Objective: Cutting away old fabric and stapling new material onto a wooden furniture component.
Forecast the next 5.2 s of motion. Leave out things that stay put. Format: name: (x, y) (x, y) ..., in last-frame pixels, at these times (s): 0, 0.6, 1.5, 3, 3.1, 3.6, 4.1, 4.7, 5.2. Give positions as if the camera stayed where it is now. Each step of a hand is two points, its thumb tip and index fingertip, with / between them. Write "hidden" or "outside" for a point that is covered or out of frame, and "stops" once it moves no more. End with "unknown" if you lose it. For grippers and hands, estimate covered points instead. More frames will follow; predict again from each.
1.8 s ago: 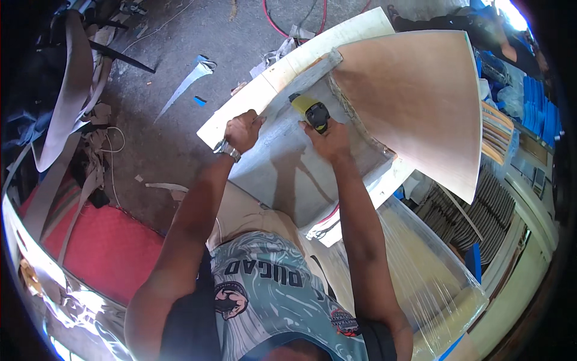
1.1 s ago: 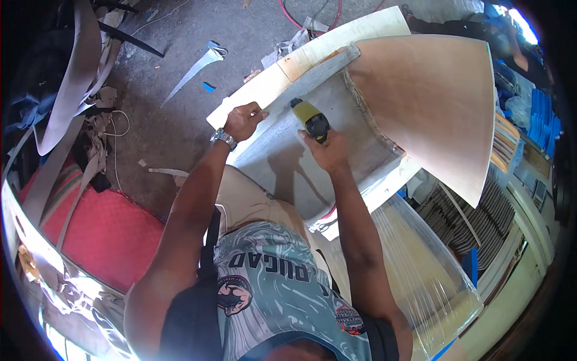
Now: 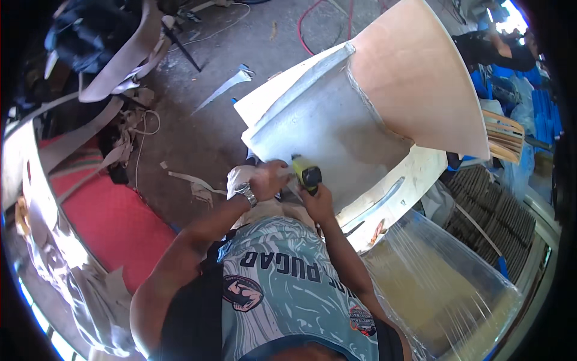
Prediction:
yellow pneumatic staple gun: (306, 172) (291, 224) (206, 309) (204, 303) (202, 303) (210, 300) (214, 299) (232, 327) (305, 326)
strip of staples: hidden hidden hidden hidden hidden hidden hidden outside (253, 348)
left hand: (286, 175)/(283, 163) (301, 225)/(288, 217) (232, 304)/(236, 294) outside outside outside outside outside (234, 351)/(237, 342)
right hand: (298, 188)/(304, 187) (293, 232)/(298, 231) (210, 314)/(215, 306) (206, 306)/(215, 302) (206, 306)/(214, 302) (213, 303)/(223, 300) (219, 303)/(227, 299) (235, 334)/(230, 320) (312, 338)/(288, 316)

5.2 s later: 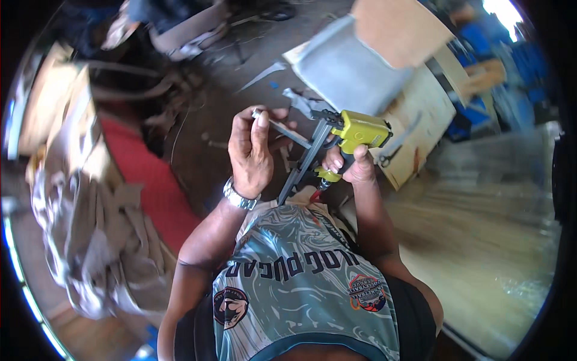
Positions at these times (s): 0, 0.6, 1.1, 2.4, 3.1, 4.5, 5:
yellow pneumatic staple gun: (352, 134) (379, 132) (416, 125) (359, 52) (348, 29) (326, 46) (323, 45)
plywood chair shell with grey fabric: (365, 56) (365, 56) (365, 56) (365, 56) (333, 29) (340, 36) (339, 34)
strip of staples: (287, 132) (351, 102) hidden hidden hidden hidden hidden
left hand: (259, 122)/(266, 114) (339, 110)/(344, 104) (331, 98)/(341, 95) (343, 65)/(334, 67) (318, 48)/(312, 50) (312, 46)/(308, 50) (299, 55)/(295, 60)
right hand: (366, 151)/(329, 139) (388, 153)/(363, 124) (422, 137)/(409, 115) (349, 57)/(348, 62) (344, 34)/(348, 39) (321, 49)/(330, 52) (318, 49)/(324, 51)

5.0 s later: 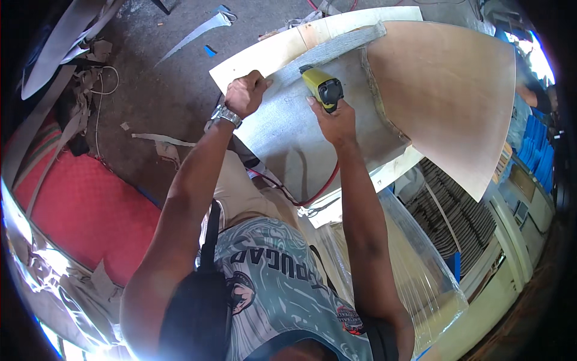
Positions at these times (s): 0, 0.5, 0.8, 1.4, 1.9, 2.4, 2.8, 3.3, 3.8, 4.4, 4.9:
yellow pneumatic staple gun: (321, 86) (308, 95) (297, 101) (280, 112) (268, 121) (255, 129) (246, 136) (224, 149) (326, 211) (343, 214) (321, 253)
plywood chair shell with grey fabric: (361, 108) (358, 108) (357, 108) (353, 105) (353, 106) (350, 107) (351, 106) (348, 111) (358, 114) (357, 98) (354, 94)
left hand: (270, 84)/(260, 86) (251, 94)/(244, 95) (248, 97)/(242, 97) (235, 108)/(233, 105) (229, 116)/(227, 111) (226, 114)/(226, 112) (226, 114)/(227, 113) (174, 97)/(184, 101) (273, 99)/(287, 77) (262, 188)/(276, 174) (318, 179)/(324, 176)
right hand: (308, 101)/(317, 97) (296, 107)/(305, 106) (285, 116)/(298, 113) (269, 132)/(282, 119) (260, 143)/(271, 134) (252, 150)/(263, 134) (246, 158)/(255, 135) (229, 167)/(240, 149) (311, 227)/(326, 218) (336, 217)/(332, 214) (315, 254)/(310, 252)

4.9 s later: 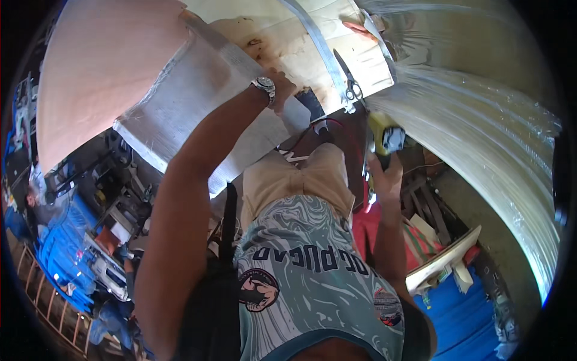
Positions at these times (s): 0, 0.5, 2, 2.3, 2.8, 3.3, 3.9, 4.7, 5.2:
yellow pneumatic staple gun: (384, 135) (341, 184) (326, 111) (323, 107) (310, 100) (303, 99) (303, 100) (277, 83) (298, 94)
plywood chair shell with grey fabric: (180, 95) (180, 90) (178, 81) (178, 86) (177, 88) (197, 99) (209, 107) (175, 79) (168, 78)
left hand: (275, 114)/(283, 95) (274, 116)/(286, 117) (306, 72)/(299, 64) (311, 72)/(300, 64) (313, 71)/(304, 66) (268, 65)/(274, 48) (266, 53)/(265, 46) (276, 50)/(268, 44) (263, 50)/(261, 39)
right hand: (368, 153)/(372, 151) (328, 197)/(335, 196) (319, 116)/(308, 124) (314, 109)/(304, 121) (292, 103)/(292, 117) (285, 104)/(291, 112) (284, 106)/(288, 117) (258, 88)/(264, 103) (286, 114)/(291, 118)

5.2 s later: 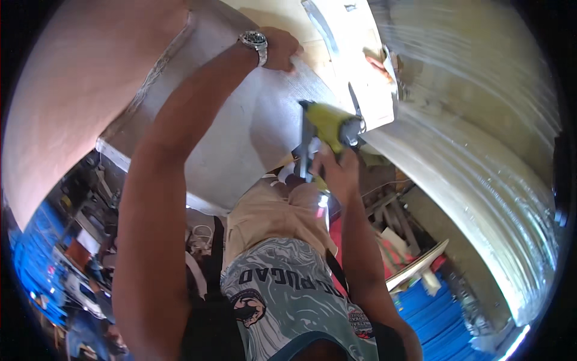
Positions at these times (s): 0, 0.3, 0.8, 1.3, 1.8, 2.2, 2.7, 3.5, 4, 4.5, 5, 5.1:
yellow pneumatic staple gun: (329, 126) (370, 144) (309, 98) (282, 80) (267, 68) (246, 50) (233, 38) (212, 22) (207, 15) (364, 107) (361, 62) (360, 68)
plywood chair shell with grey fabric: (176, 77) (205, 113) (207, 117) (205, 119) (198, 113) (198, 108) (190, 100) (180, 82) (165, 101) (186, 92) (177, 102) (177, 102)
left hand: (291, 69)/(289, 55) (253, 48)/(258, 34) (262, 40)/(252, 37) (269, 39)/(259, 36) (242, 18)/(232, 16) (244, 16)/(237, 13) (226, 3)/(222, 5) (175, 92)/(174, 94) (177, 183)/(155, 183) (178, 184)/(163, 184) (245, 242)/(242, 241) (263, 244)/(259, 242)
right hand: (318, 145)/(317, 147) (358, 165)/(357, 156) (296, 123)/(295, 133) (277, 94)/(275, 101) (262, 85)/(264, 90) (241, 68)/(246, 75) (229, 58)/(234, 68) (206, 36)/(214, 48) (212, 29)/(219, 47) (358, 128)/(371, 106) (355, 85)/(362, 70) (355, 103)/(361, 92)

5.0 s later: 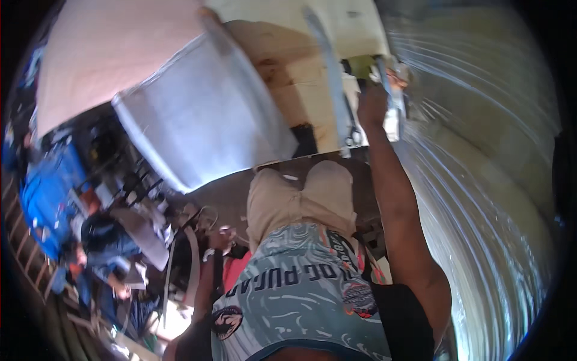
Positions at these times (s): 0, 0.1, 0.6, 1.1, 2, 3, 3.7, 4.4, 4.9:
yellow pneumatic staple gun: (363, 72) (362, 79) (367, 88) (367, 88) (367, 88) (367, 88) (367, 88) (367, 88) hidden
plywood chair shell with grey fabric: (185, 90) (185, 90) (185, 90) (182, 97) (178, 145) (178, 145) (178, 145) (193, 162) (192, 166)
black-handled scissors: (351, 126) (351, 125) (353, 121) (349, 179) (274, 245) (212, 209) (200, 193) (200, 195) (189, 191)
left hand: (230, 229)/(229, 228) (245, 236)/(244, 234) (237, 229)/(233, 226) (213, 163)/(198, 149) (195, 181)/(197, 178) (185, 179)/(189, 175) (173, 185)/(174, 183) (188, 183)/(187, 181) (192, 187)/(190, 184)
right hand: (360, 97)/(368, 83) (359, 117)/(366, 106) (356, 138)/(360, 134) (358, 180)/(354, 181) (280, 251)/(282, 247) (218, 218)/(229, 212) (207, 195)/(213, 194) (212, 200)/(217, 199) (202, 197)/(206, 197)

